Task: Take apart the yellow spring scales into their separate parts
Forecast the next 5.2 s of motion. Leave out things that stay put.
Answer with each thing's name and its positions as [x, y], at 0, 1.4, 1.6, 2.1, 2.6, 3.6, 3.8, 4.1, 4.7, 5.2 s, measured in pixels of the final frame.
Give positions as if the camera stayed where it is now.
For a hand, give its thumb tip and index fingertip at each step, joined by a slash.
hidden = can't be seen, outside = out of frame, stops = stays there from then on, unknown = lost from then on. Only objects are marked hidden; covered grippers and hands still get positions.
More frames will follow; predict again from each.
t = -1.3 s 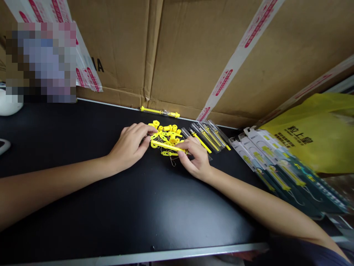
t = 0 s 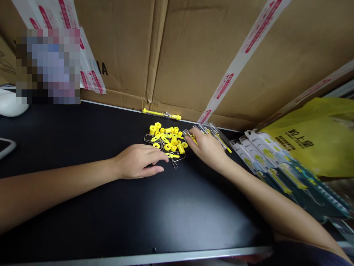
assembled yellow spring scale: [162, 115] [162, 115] [162, 115] [162, 113] [171, 107] [145, 161] [146, 159] [146, 159] [144, 158] [144, 157]
left hand: [163, 168]/[166, 163] [159, 155]/[162, 153] [168, 133]/[168, 130] [174, 116]/[172, 115] [182, 113]/[182, 111] [165, 166]/[169, 156] [164, 164]/[170, 152] [164, 166]/[170, 155] [161, 166]/[165, 159] [162, 164]/[165, 157]
right hand: [187, 138]/[190, 136] [158, 191]/[168, 188] [159, 190]/[168, 188] [159, 190]/[167, 188] [160, 190]/[167, 188] [174, 157]/[182, 169] [175, 155]/[180, 166] [174, 162]/[181, 168] [172, 166]/[174, 167] [172, 166]/[174, 165]

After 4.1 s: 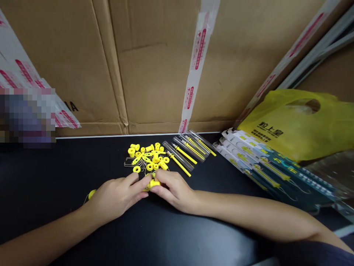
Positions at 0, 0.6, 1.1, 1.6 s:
left hand: [145, 192]/[150, 177] [143, 191]/[147, 182] [143, 189]/[147, 180] [145, 187]/[143, 182]

